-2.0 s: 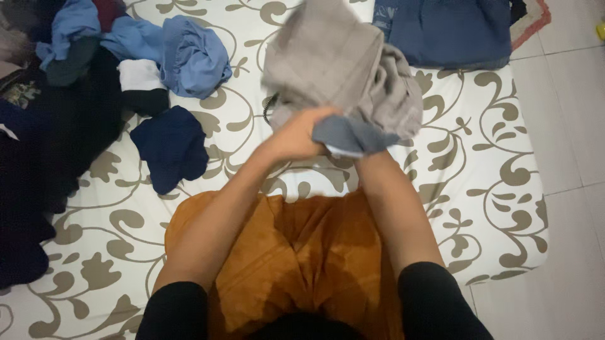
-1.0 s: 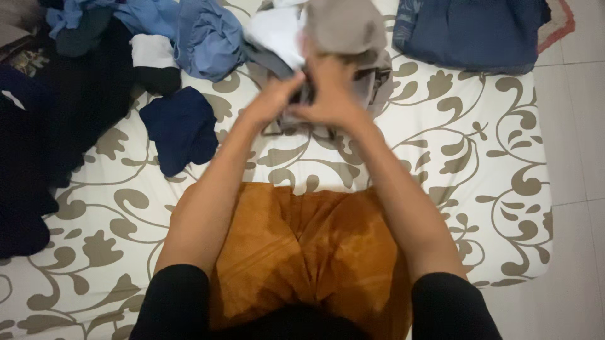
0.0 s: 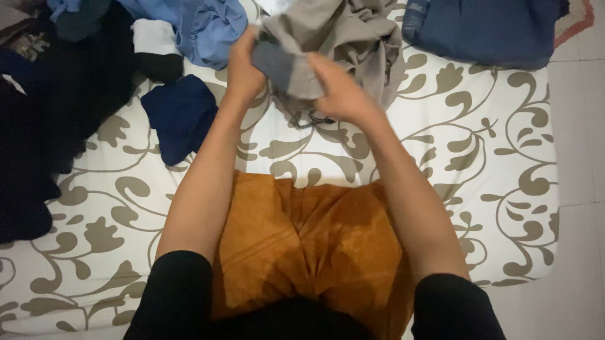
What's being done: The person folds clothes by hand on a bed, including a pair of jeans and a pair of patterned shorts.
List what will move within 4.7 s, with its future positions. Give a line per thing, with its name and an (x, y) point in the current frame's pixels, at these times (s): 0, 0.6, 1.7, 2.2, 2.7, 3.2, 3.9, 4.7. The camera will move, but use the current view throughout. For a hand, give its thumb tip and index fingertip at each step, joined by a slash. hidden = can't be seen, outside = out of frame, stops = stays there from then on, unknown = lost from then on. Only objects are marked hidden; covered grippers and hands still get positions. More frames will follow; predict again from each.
beige checked trousers with grey waistband: (323, 49) (326, 42) (320, 52) (334, 48) (320, 43) (302, 29) (297, 59) (325, 45)
left hand: (269, 53)/(255, 20) (282, 78)/(266, 52) (278, 53)/(286, 45) (303, 83)/(302, 79) (294, 81)/(295, 35) (287, 45)/(279, 34) (245, 39)/(231, 23) (205, 33)/(194, 20)
right hand: (320, 91)/(312, 55) (372, 38)/(363, 18) (327, 77)/(325, 51) (386, 18)/(380, 9) (326, 67)/(322, 58) (331, 64)/(338, 12) (350, 93)/(335, 69) (436, 42)/(460, 26)

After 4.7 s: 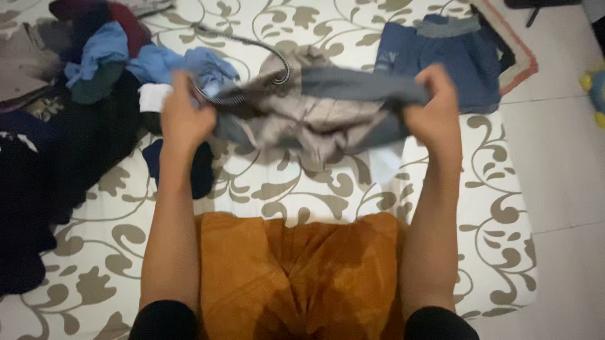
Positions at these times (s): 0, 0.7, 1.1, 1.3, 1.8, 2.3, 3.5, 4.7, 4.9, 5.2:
beige checked trousers with grey waistband: (307, 111) (309, 3) (306, 54) (314, 64) (314, 65) (318, 74) (325, 88) (295, 110) (310, 110) (286, 111)
left hand: (211, 106)/(202, 97) (207, 43)/(181, 21) (264, 108)/(257, 104) (283, 121)/(275, 105) (283, 122)/(282, 99) (291, 130)/(284, 100) (296, 133)/(298, 119) (232, 96)/(238, 96) (270, 124)/(264, 113) (205, 98)/(220, 94)
right hand: (394, 106)/(409, 95) (406, 67)/(423, 53) (342, 99)/(340, 100) (294, 127)/(290, 112) (302, 119)/(306, 106) (305, 117)/(309, 107) (297, 123)/(298, 115) (324, 91)/(313, 87) (306, 94)/(314, 56) (346, 82)/(358, 62)

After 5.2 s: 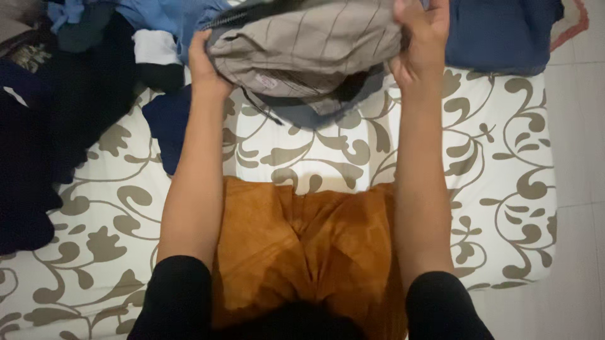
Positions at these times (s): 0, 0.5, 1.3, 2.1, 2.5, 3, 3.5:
beige checked trousers with grey waistband: (307, 52) (308, 60) (290, 43) (316, 53) (314, 63) (349, 65) (364, 75)
left hand: (209, 33)/(227, 29) (230, 46)/(229, 40) (229, 35)/(244, 39) (220, 33)/(205, 36) (256, 67)/(251, 34) (314, 99)/(320, 69) (343, 111)/(348, 87)
right hand: (390, 11)/outside (380, 36)/outside (386, 20)/(365, 13) (424, 20)/(449, 12) (372, 44)/(365, 37) (325, 67)/(320, 56) (337, 83)/(334, 78)

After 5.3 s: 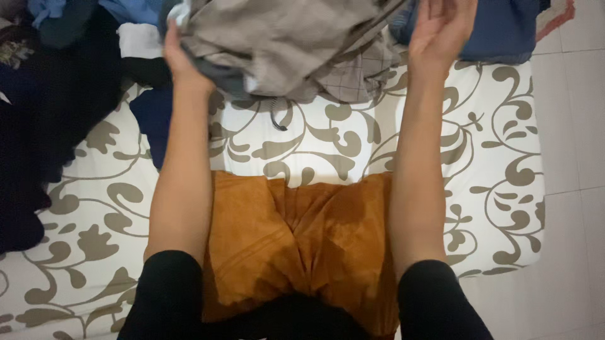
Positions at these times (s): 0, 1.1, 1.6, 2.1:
beige checked trousers with grey waistband: (288, 47) (288, 49) outside outside
left hand: (172, 24)/(202, 15) (229, 34)/(221, 5) outside outside
right hand: outside (321, 49)/outside outside outside

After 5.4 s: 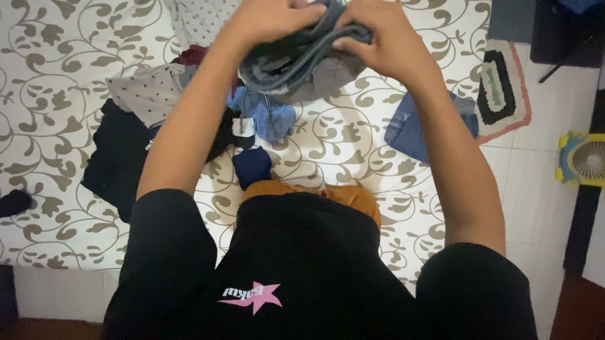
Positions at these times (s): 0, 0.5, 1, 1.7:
beige checked trousers with grey waistband: (304, 57) (337, 67) (339, 35) (328, 103)
left hand: (316, 21)/(312, 8) (276, 24)/(279, 15) unknown
right hand: (336, 47)/(343, 29) (377, 56)/(386, 23) (390, 54)/(396, 37) (369, 99)/(375, 92)

